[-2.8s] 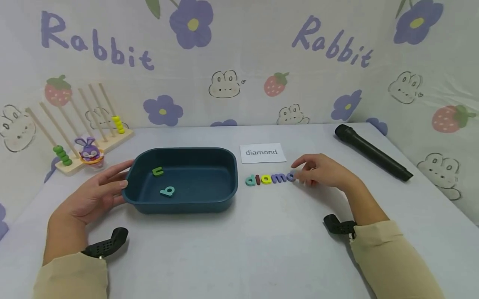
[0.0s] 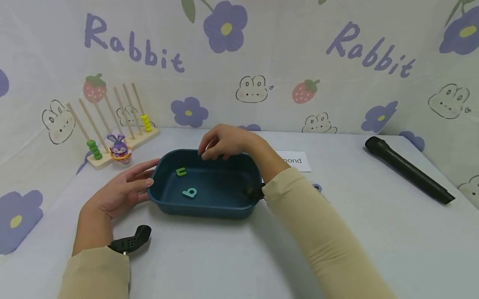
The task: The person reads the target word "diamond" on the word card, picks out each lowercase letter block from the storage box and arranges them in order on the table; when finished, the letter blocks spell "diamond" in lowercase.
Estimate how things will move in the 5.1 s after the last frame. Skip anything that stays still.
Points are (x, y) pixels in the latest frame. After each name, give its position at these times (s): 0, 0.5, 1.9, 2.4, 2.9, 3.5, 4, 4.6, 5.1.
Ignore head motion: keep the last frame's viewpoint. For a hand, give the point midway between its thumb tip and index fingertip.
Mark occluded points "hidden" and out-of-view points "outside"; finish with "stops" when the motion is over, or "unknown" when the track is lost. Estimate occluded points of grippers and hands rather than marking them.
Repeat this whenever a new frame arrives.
green letter n block: (181, 172) (181, 172) (187, 178) (191, 182) (193, 178) (198, 180) (199, 177) (205, 164) (215, 161)
right hand: (210, 156) (203, 161) (196, 178) (200, 179) (203, 175) (207, 176) (207, 173) (212, 163) (221, 162)

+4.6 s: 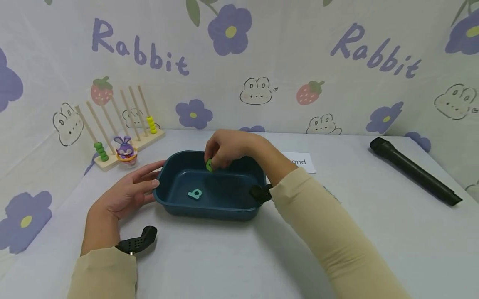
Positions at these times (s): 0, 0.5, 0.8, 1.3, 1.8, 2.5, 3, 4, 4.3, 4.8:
green letter n block: (210, 165) (220, 162) (229, 164) (240, 166) (250, 161) (255, 160) (264, 164) (294, 165) (307, 166) (326, 176)
right hand: (217, 165) (226, 163) (236, 166) (244, 167) (250, 163) (253, 164) (263, 166) (290, 166) (301, 168) (319, 176)

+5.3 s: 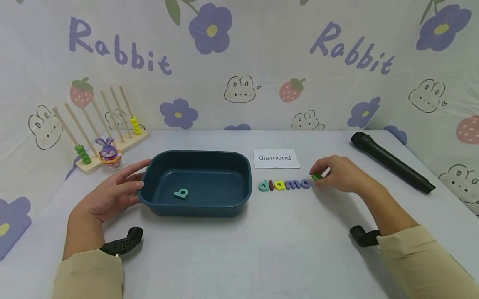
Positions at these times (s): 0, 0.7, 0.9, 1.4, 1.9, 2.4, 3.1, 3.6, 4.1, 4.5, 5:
right hand: (309, 177) (308, 181) (308, 181) (309, 181) (309, 181) (293, 164) (263, 156) (238, 155) (221, 156) (209, 157) (200, 161)

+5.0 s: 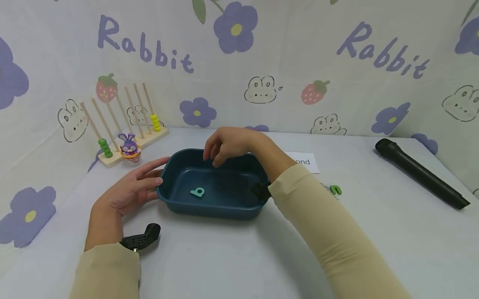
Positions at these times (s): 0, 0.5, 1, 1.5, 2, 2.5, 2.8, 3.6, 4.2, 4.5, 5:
teal letter d block: (198, 192) (198, 192) (198, 192) (198, 192) (199, 190) (206, 181) (207, 181) (220, 160) (229, 155) (234, 157) (254, 158)
right hand: (218, 161) (210, 171) (207, 182) (208, 190) (212, 188) (214, 179) (213, 180) (224, 162) (234, 158) (240, 160) (258, 159)

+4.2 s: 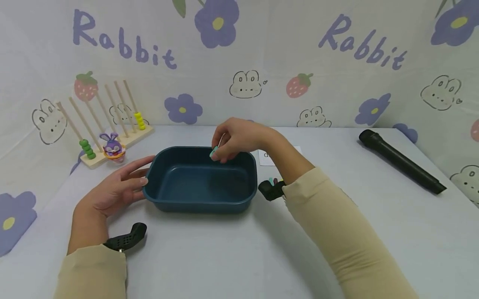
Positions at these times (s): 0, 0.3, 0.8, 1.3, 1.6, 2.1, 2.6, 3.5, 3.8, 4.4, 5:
teal letter d block: (215, 152) (219, 153) (239, 154) (262, 155) (275, 156) (299, 163) (320, 169) (332, 179) stops
right hand: (220, 155) (226, 156) (244, 154) (266, 157) (278, 158) (299, 163) (318, 169) (328, 177) stops

